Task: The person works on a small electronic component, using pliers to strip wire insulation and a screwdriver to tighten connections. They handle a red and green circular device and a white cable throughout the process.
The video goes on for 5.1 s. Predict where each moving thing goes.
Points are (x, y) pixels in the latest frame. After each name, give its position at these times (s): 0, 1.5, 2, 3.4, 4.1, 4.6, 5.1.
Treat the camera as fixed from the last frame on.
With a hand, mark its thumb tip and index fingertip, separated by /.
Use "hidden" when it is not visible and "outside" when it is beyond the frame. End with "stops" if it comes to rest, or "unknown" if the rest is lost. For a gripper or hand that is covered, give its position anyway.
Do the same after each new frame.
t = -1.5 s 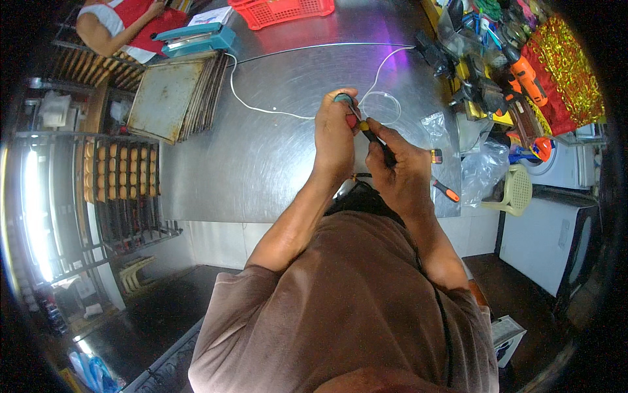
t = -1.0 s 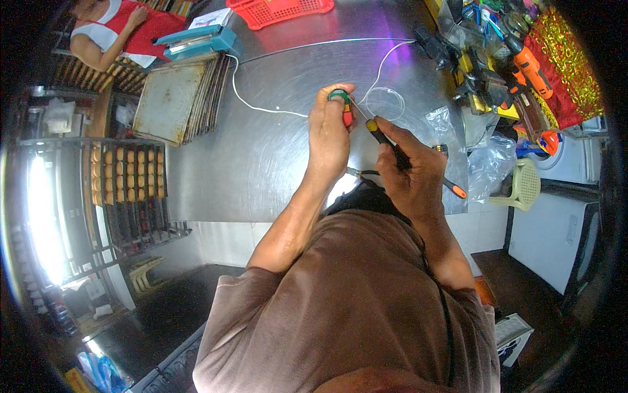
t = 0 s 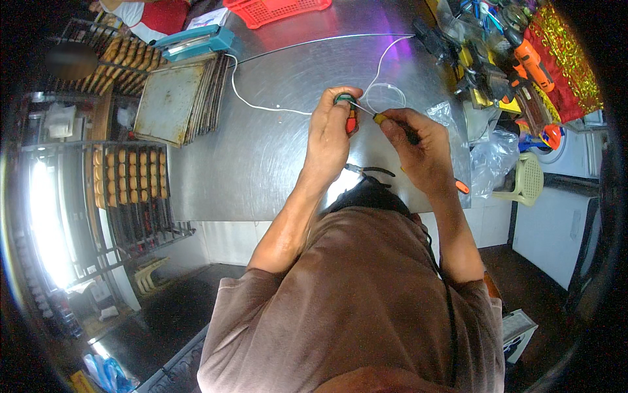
black and yellow screwdriver: (389, 124) (378, 101) (383, 97) (386, 130) stops
left hand: (343, 102)/(359, 95) (348, 109)/(361, 104) stops
right hand: (385, 126)/(384, 119) (360, 108)/(366, 103) (368, 102)/(371, 101) (379, 130)/(381, 121) (378, 131)/(382, 123) (378, 133)/(384, 121) (380, 136)/(385, 123)

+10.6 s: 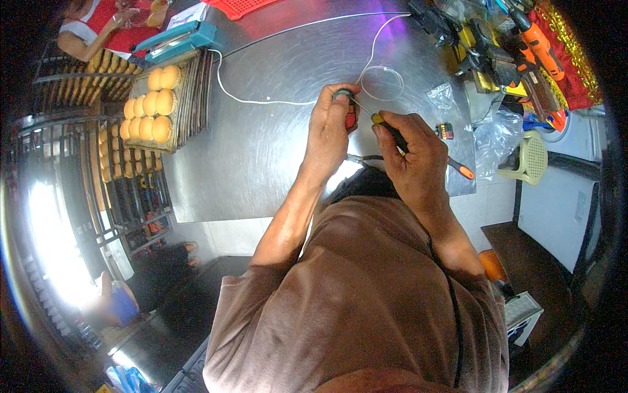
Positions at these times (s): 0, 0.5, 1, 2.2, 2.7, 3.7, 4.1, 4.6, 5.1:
right hand: (380, 130)/(386, 117) (377, 129)/(383, 117) (379, 129)/(383, 115) (376, 127)/(380, 111) (376, 127)/(381, 111) (379, 129)/(383, 112) (378, 127)/(383, 113) (380, 124)/(382, 113) (392, 122)/(392, 110)

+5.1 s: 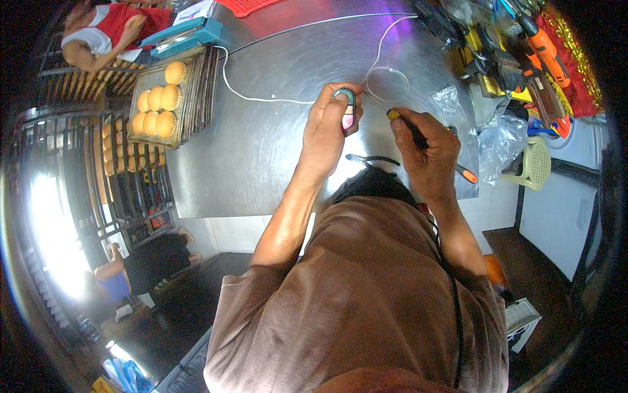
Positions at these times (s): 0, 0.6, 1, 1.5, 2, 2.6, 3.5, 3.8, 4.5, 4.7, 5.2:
small red and green round device: (346, 106) (335, 112) (339, 111) (340, 110) (344, 111) (343, 110) (344, 112) (344, 113) (342, 119) (344, 126) (341, 134)
black and yellow screwdriver: (401, 121) (391, 129) (387, 130) (385, 128) (383, 130) (380, 128) (380, 125) (382, 124) (387, 128) (390, 132) (402, 139)
left hand: (342, 97)/(360, 92) (328, 102)/(350, 95) (334, 103)/(353, 96) (335, 101)/(353, 96) (337, 101)/(354, 99) (339, 103)/(354, 98) (341, 102)/(356, 102) (341, 106)/(356, 105) (341, 117)/(347, 105) (343, 126)/(342, 105) (341, 134)/(339, 116)
right hand: (397, 123)/(398, 112) (386, 131)/(387, 119) (382, 134)/(383, 120) (380, 132)/(381, 120) (378, 134)/(380, 120) (377, 131)/(378, 116) (376, 130)/(379, 118) (379, 129)/(381, 117) (384, 133)/(385, 123) (387, 137)/(389, 127) (401, 143)/(402, 138)

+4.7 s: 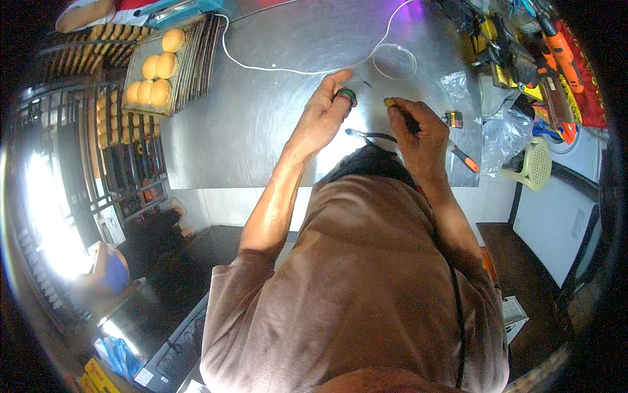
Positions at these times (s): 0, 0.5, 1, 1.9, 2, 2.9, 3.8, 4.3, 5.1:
small red and green round device: (347, 98) (344, 105) (353, 107) (355, 111) (354, 107) (342, 106) (362, 108) (362, 105) (364, 100)
black and yellow screwdriver: (396, 108) (407, 119) hidden hidden hidden (404, 122) hidden hidden hidden
left hand: (346, 98)/(346, 77) (344, 105)/(343, 87) (355, 104)/(358, 95) (355, 103)/(360, 100) (355, 98)/(359, 97) (342, 96)/(343, 102) (367, 110)/(371, 97) (367, 106)/(368, 92) (366, 101)/(366, 88)
right hand: (393, 113)/(395, 103) (405, 122)/(406, 118) (399, 117)/(400, 113) (380, 111)/(377, 105) (377, 109)/(372, 104) (397, 138)/(396, 135) (389, 102)/(384, 93) stops

